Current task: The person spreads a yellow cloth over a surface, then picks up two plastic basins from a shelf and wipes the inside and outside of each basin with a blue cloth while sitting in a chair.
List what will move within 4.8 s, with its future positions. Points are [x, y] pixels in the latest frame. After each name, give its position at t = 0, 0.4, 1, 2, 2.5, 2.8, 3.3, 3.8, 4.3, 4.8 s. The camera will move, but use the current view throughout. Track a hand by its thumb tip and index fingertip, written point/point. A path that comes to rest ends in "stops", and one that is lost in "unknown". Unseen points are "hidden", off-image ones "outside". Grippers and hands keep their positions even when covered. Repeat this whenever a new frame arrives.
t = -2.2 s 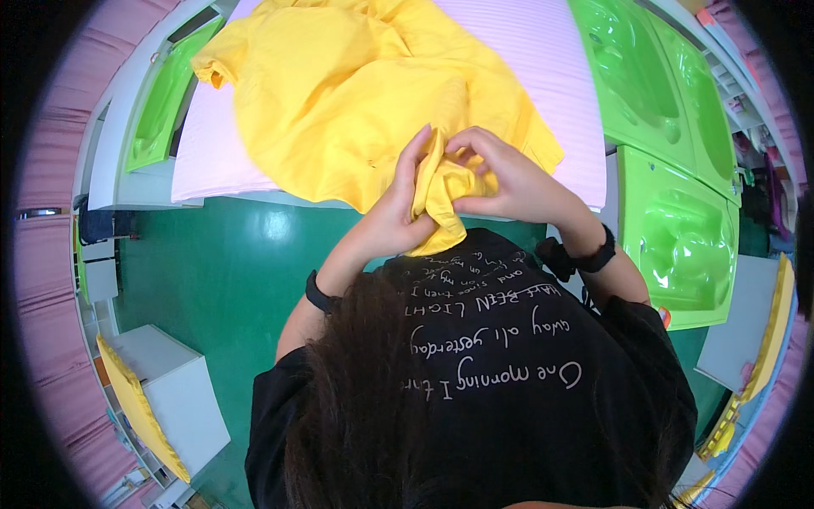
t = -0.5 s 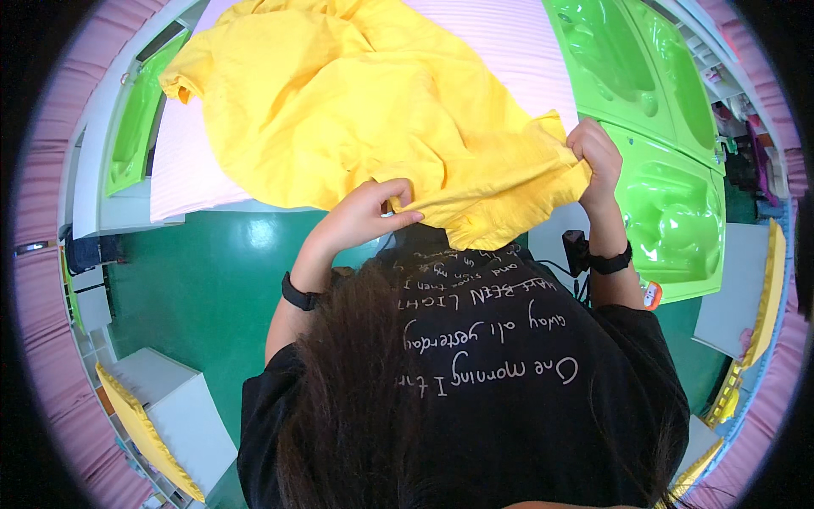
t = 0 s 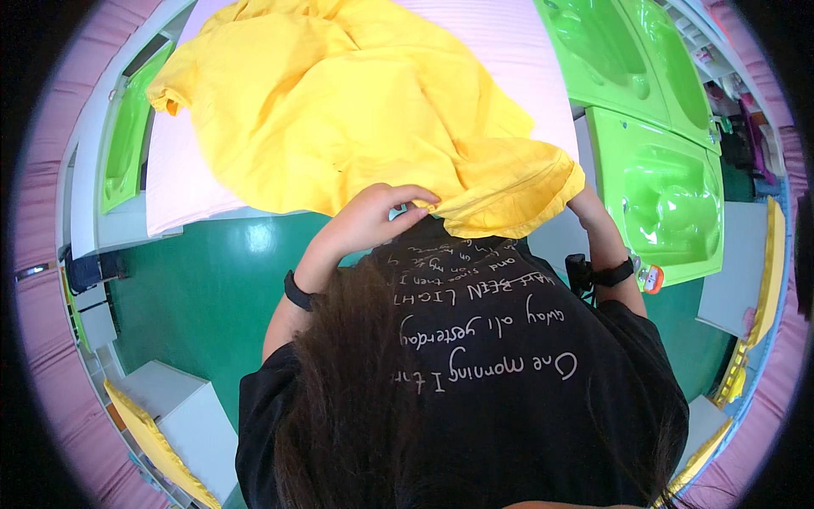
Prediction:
yellow ruffled cloth: [356, 115] [365, 102] [300, 86] outside outside [386, 79] [398, 95] [387, 115] [323, 96] [285, 56]
left hand: [424, 213]/[433, 201] [429, 194]/[443, 175] [390, 156]/[386, 111] [218, 29]/[225, 20] [158, 61]/[159, 50] [237, 171]/[239, 162] [234, 181]/[231, 172] [229, 221]/[238, 209] [215, 190]/[242, 171] [153, 148]/[166, 118]
right hand: [546, 173]/[544, 160] [593, 159]/[568, 145] [548, 74]/[502, 68] unknown

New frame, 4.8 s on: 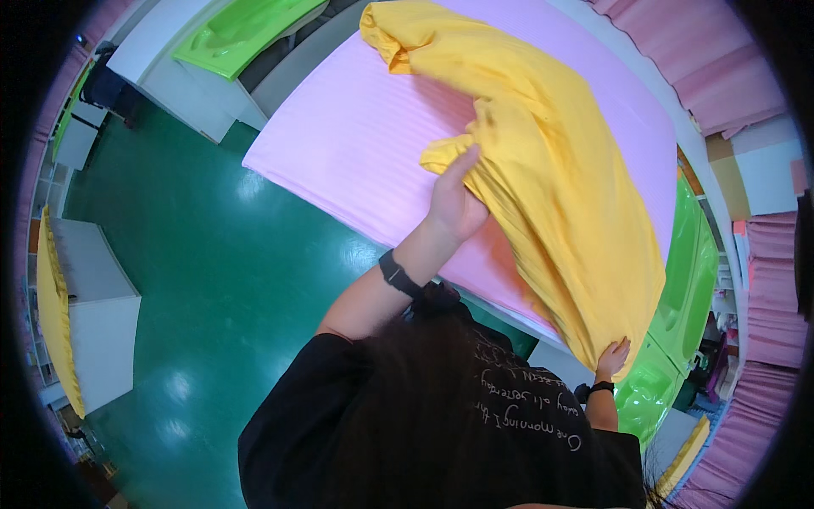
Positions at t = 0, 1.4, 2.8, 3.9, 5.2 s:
yellow ruffled cloth: [560, 172] [524, 203] [458, 179] [448, 176] [389, 144]
left hand: [472, 154]/[495, 133] [455, 189]/[471, 200] [209, 118]/[207, 121] [283, 121]/[282, 108] [304, 34]/[318, 35]
right hand: [616, 342]/[627, 336] [615, 343]/[627, 340] [617, 340]/[623, 341] [537, 357]/[557, 356] [273, 233]/[288, 222]

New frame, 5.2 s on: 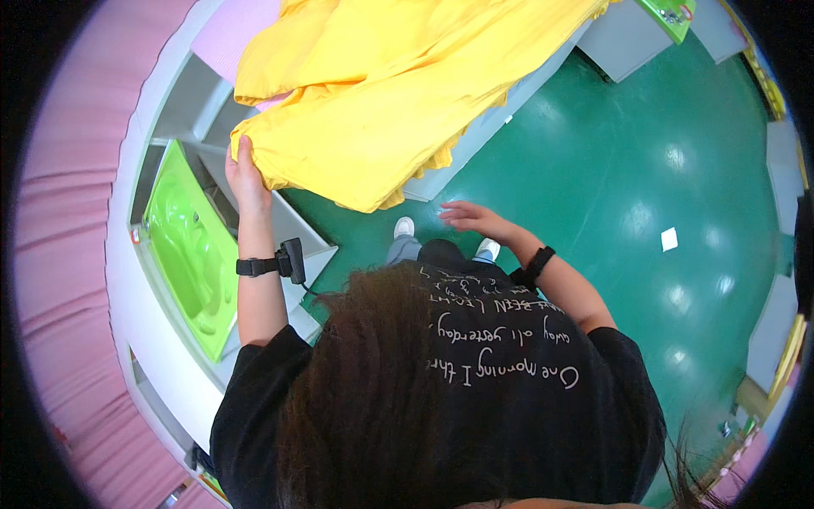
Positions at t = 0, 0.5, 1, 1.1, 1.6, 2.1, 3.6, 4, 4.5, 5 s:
yellow ruffled cloth: [401, 64] [388, 89] [394, 69] [401, 61] [422, 27] [376, 19] [290, 38] [317, 40] [273, 44] [281, 41]
left hand: [247, 139]/[252, 129] [303, 158]/[311, 149] [309, 186]/[312, 183] [296, 183]/[299, 182] [274, 56]/[278, 49] [269, 33]/[282, 24] [176, 50]/[186, 39] [211, 76]/[225, 71] [155, 68]/[168, 52] [186, 80]/[201, 71]
right hand: [458, 219]/[447, 206] [420, 200]/[413, 192] [420, 222]/[430, 214] [426, 227]/[443, 220] [431, 206]/[446, 209] [420, 208]/[433, 221] [472, 257]/[487, 282] [457, 232]/[474, 253] [466, 236]/[480, 254] [422, 196]/[442, 213]

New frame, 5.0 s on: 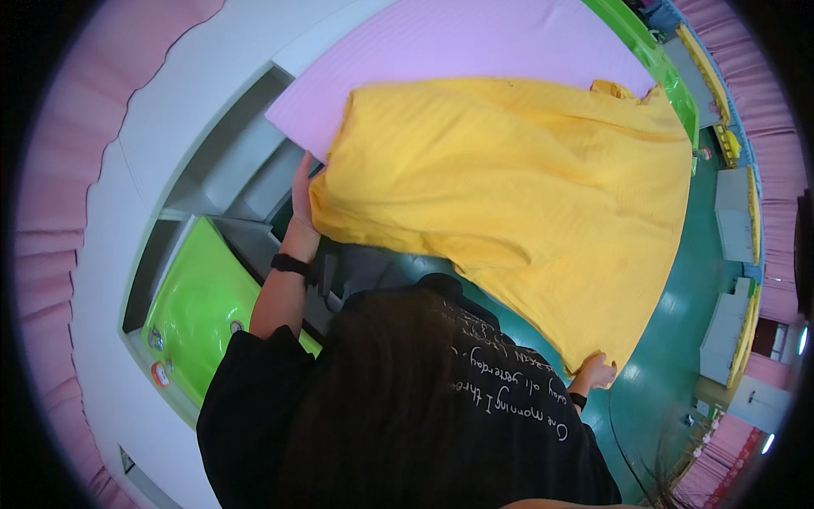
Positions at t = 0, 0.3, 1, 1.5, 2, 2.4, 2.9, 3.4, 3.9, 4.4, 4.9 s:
yellow ruffled cloth: [534, 191] [515, 165] [497, 174] [478, 149] [480, 159] [480, 158] [445, 128] [463, 149] [454, 138] [474, 143] [510, 168]
left hand: [315, 156]/[349, 148] [326, 95]/[345, 72] [341, 161]/[352, 172] [346, 100]/[355, 105] [266, 150]/[270, 146] [300, 113]/[292, 97] [246, 44]/[269, 42] [267, 114]/[283, 118] [264, 87]/[280, 89] [275, 99]/[283, 102] [280, 97]/[286, 94]
right hand: [604, 354]/[611, 361] [573, 293]/[589, 296] [565, 289]/[575, 291] unknown

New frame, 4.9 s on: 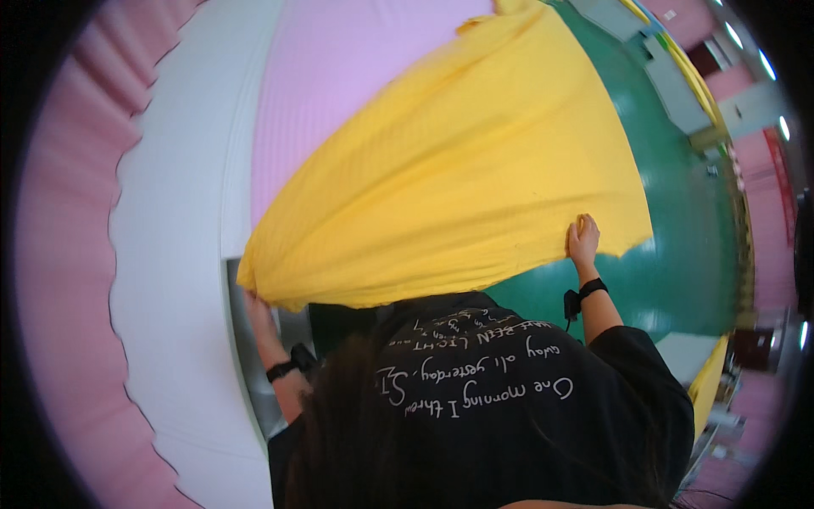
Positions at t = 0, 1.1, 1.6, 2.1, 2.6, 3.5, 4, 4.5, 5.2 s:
yellow ruffled cloth: [477, 172] [466, 179] [466, 205] [464, 200] [464, 196] [467, 166] [481, 148] [487, 144] [475, 125]
pink striped mattress pad: [337, 70] [337, 70] [337, 70] [337, 70] [337, 70] [337, 70] [337, 70] [354, 48] [326, 97]
left hand: [251, 280]/[250, 271] [264, 299]/[276, 284] [306, 312]/[297, 295] [307, 317]/[315, 300] [363, 314]/[356, 303] [263, 317]/[251, 317] [250, 254]/[230, 260] [253, 254]/[238, 269] [385, 301]/[380, 302]
right hand: [574, 225]/[583, 216] [617, 258]/[615, 248] [625, 247]/[614, 237] [634, 260]/[621, 243] [603, 266]/[598, 255] [601, 233]/[591, 229] [586, 257]/[582, 257] [569, 241]/[560, 250] [577, 166]/[572, 165]

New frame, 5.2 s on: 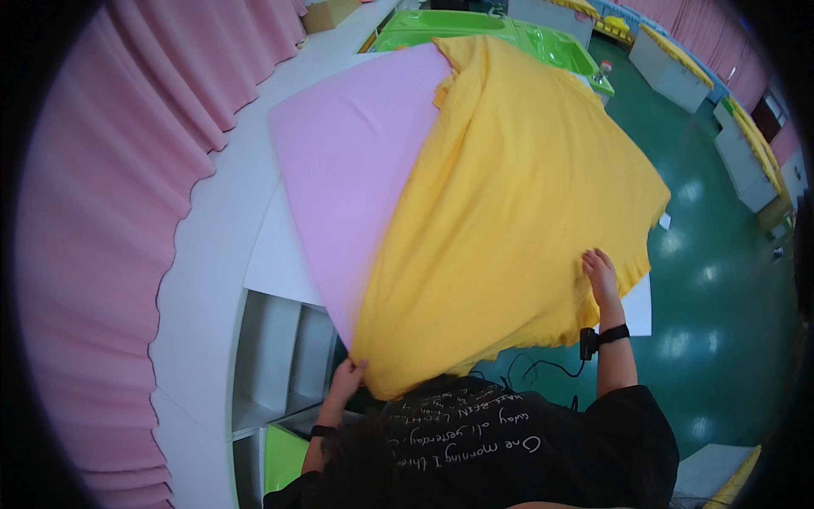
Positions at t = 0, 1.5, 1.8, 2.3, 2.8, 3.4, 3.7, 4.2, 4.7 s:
yellow ruffled cloth: [502, 210] [548, 205] [541, 194] [525, 162] [523, 164] [533, 150] [532, 151] [524, 149] [479, 181]
pink striped mattress pad: [362, 172] [427, 185] [413, 188] [410, 227] [414, 231] [455, 229] stops
left hand: [366, 359]/[366, 360] [315, 195]/[315, 203] [317, 212]/[314, 220] [364, 359]/[368, 363] [371, 285]/[379, 285] [422, 151]/[423, 145] [427, 144]/[424, 137] [398, 159]/[393, 160] [258, 236]/[266, 228]
right hand: [592, 257]/[589, 255] [501, 389]/[505, 379] [528, 389]/[533, 383] [646, 370]/[653, 372] [645, 331]/[658, 338] [625, 424]/[639, 417] [612, 430]/[621, 422] [614, 415]/[613, 412] [606, 334]/[603, 332]

